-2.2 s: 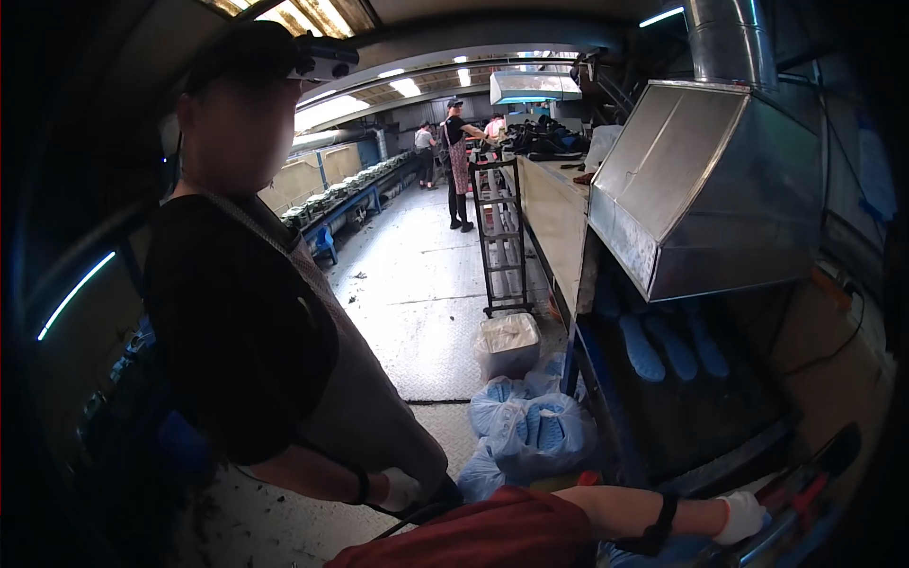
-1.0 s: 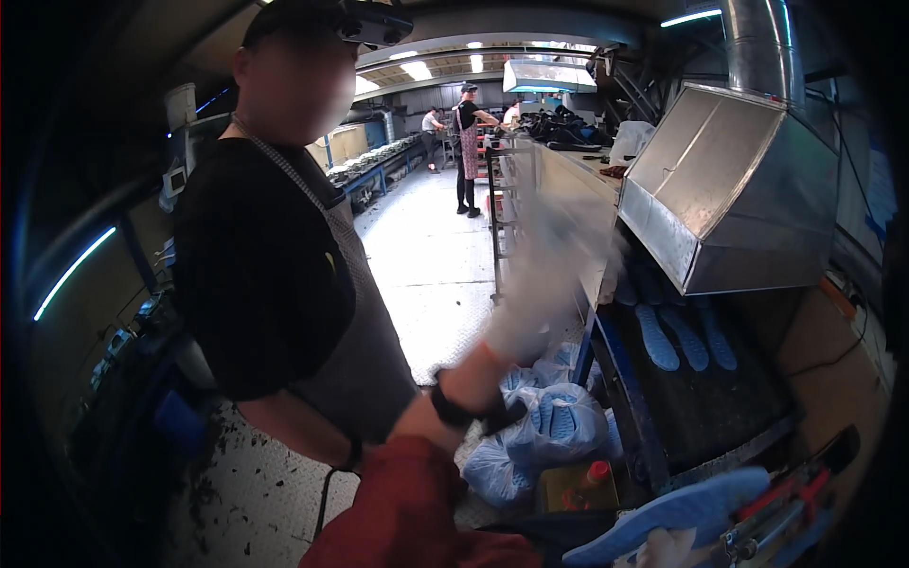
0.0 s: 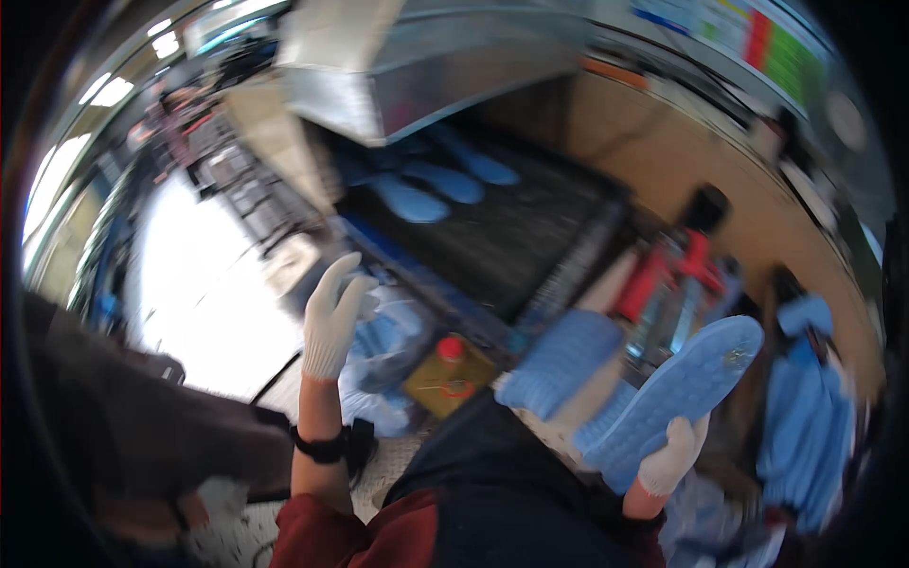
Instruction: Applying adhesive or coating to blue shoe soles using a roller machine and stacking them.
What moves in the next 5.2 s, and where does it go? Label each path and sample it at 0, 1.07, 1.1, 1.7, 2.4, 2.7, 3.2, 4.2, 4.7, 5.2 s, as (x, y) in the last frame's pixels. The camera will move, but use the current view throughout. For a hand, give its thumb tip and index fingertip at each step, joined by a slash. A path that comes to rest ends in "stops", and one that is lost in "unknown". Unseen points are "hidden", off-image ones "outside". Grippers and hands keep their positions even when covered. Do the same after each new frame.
blue shoe sole: (679, 398) (687, 355) (698, 336) (663, 328) (566, 257) (518, 149) (503, 142) stops
blue shoe sole: hidden hidden hidden (607, 434) (626, 416) (622, 421) (613, 448) (693, 338) (663, 326) (598, 373)
left hand: (359, 281)/(358, 260) (676, 284)/(680, 257) (674, 286)/(678, 259) (631, 326)/(647, 302) (561, 228)/(576, 230) (525, 148)/(509, 129) (527, 128)/(530, 127) (669, 279)/(673, 260) (636, 328)/(654, 299) (597, 337)/(606, 360)
right hand: (678, 421)/(688, 372) (715, 418)/(716, 406) (711, 421)/(710, 410) (619, 420)/(645, 407) (624, 420)/(646, 409) (628, 426)/(653, 420) (625, 451)/(624, 450) (710, 421)/(703, 411) (601, 396)/(599, 393) (588, 390)/(594, 377)

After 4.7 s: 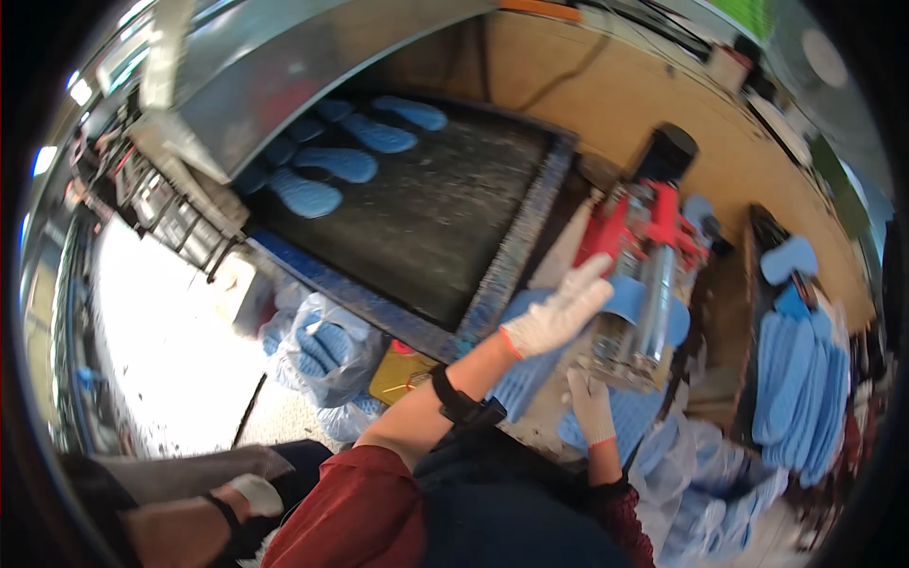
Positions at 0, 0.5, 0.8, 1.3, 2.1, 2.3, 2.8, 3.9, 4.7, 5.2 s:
blue shoe sole: (625, 298) (550, 365) (454, 281) (388, 228) (370, 219) stops
blue shoe sole: hidden hidden (591, 380) (700, 367) (698, 326) (664, 307) (663, 312) (526, 367) (409, 186) (404, 183)
blue shoe sole: hidden hidden hidden hidden hidden hidden hidden (584, 404) (593, 418) (699, 313)
left hand: (592, 306)/(609, 268) (544, 329)/(564, 346) (411, 251)/(448, 243) (378, 219)/(347, 218) (596, 254)/(595, 214) (604, 263)/(609, 224) (627, 281)/(636, 247) (500, 318)/(534, 322) (416, 199)/(398, 156) (515, 292)/(517, 249)
right hand: (567, 375)/(565, 370) (552, 369)/(557, 350) (603, 374)/(609, 361) (709, 388)/(715, 361) (734, 329)/(722, 317) (707, 308)/(696, 293) (680, 382)/(679, 371) (603, 378)/(613, 370) (626, 382)/(632, 368) (698, 352)/(703, 325)

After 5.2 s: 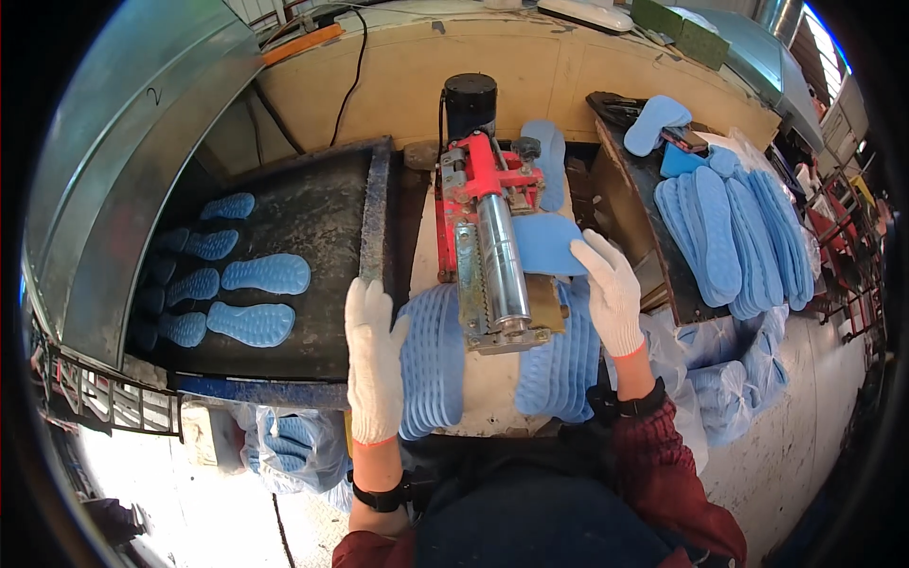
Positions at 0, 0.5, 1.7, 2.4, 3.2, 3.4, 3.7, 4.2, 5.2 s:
blue shoe sole: (545, 244) (528, 260) (430, 360) (314, 222) (265, 236) stops
blue shoe sole: hidden hidden (534, 372) (612, 273) (528, 251) (536, 246) (496, 248) (443, 288) (294, 186)
left hand: (366, 325)/(359, 284) (442, 240)/(430, 198) (381, 317)/(424, 306) (298, 195)/(293, 208) (456, 221)/(446, 178) (449, 231)/(451, 192) (420, 252)/(420, 224) (431, 287)/(446, 269) (297, 187)/(307, 177)
right hand: (595, 268)/(581, 244) (608, 299)/(595, 297) (551, 319)/(545, 303) (635, 298)/(630, 270) (571, 221)/(559, 204) (613, 286)/(595, 287) (540, 323)/(545, 310) (553, 325)/(561, 300) (563, 317)/(561, 304)

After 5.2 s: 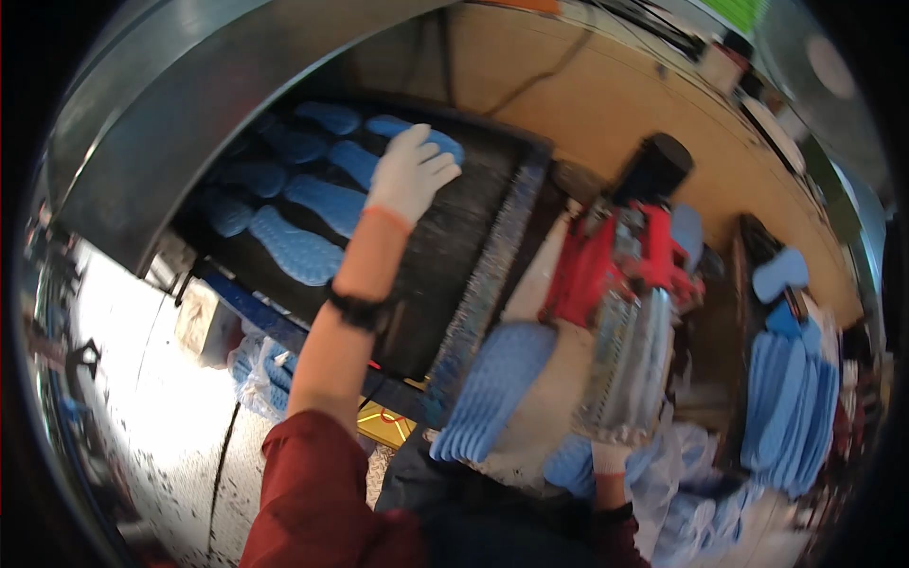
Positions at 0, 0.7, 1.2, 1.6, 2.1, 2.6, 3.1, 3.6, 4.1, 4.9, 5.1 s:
blue shoe sole: (415, 138) (421, 159) stops
blue shoe sole: (511, 376) (511, 334) (529, 324) (542, 319) (545, 344) (491, 371) (534, 340) (478, 384) (569, 482) (658, 376) (655, 380)
left hand: (413, 139)/(427, 133) (535, 335)/(538, 308) (552, 369)/(555, 337) (550, 322)/(556, 287) (557, 368)/(567, 354) (497, 366)/(516, 327) (544, 361)/(543, 329) (454, 370)/(459, 331) (517, 524)/(537, 441) (527, 423)/(536, 324) (564, 355)/(581, 278)
right hand: (607, 396)/(610, 382) (575, 422)/(579, 414) (584, 413)/(586, 406) (579, 415)/(581, 408) (581, 414)/(584, 411) (585, 409)/(586, 408) (583, 412)/(585, 404) (568, 433)/(566, 419) (576, 495)/(582, 461) (699, 421)/(716, 395) (654, 417)/(644, 405)

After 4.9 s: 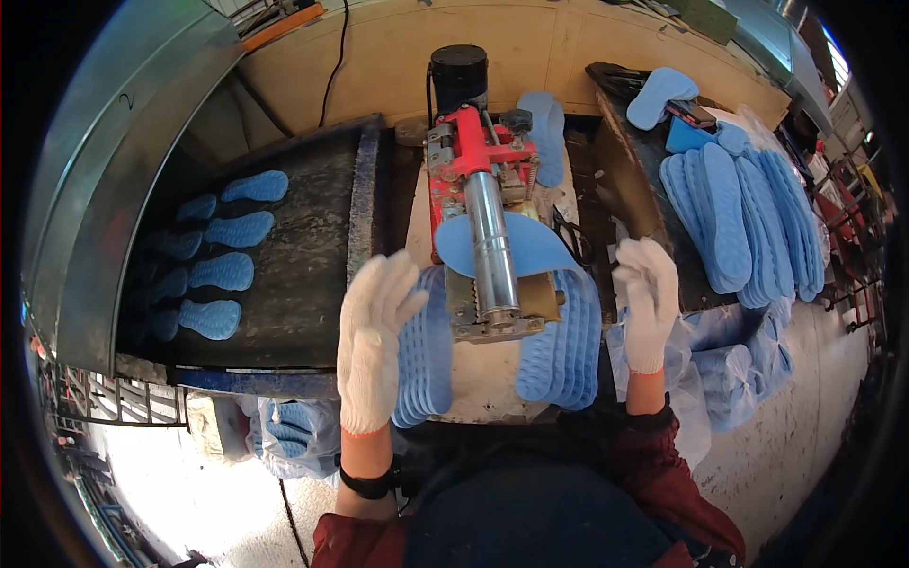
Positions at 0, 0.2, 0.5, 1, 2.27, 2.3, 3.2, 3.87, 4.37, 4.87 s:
blue shoe sole: (511, 246) (509, 251) (494, 250) (442, 293) (284, 316) stops
blue shoe sole: hidden hidden (543, 355) hidden (587, 266) (595, 254) (509, 245) (434, 271) (344, 336) (293, 262)
left hand: (367, 334)/(375, 258) (362, 266)/(391, 202) (414, 233)/(418, 196) (418, 284)/(428, 256) (270, 340)/(256, 322) (278, 337)/(262, 316) (416, 233)/(413, 187) (399, 282)/(422, 260) (313, 313)/(342, 286) (273, 241)/(267, 250)
right hand: (637, 276)/(642, 243) (602, 295)/(587, 289) (543, 323)/(541, 310) (454, 336)/(454, 311) (586, 285)/(588, 254) (599, 277)/(600, 244) (554, 304)/(565, 284) (536, 315)/(539, 299) (550, 306)/(557, 294) (559, 302)/(560, 289)

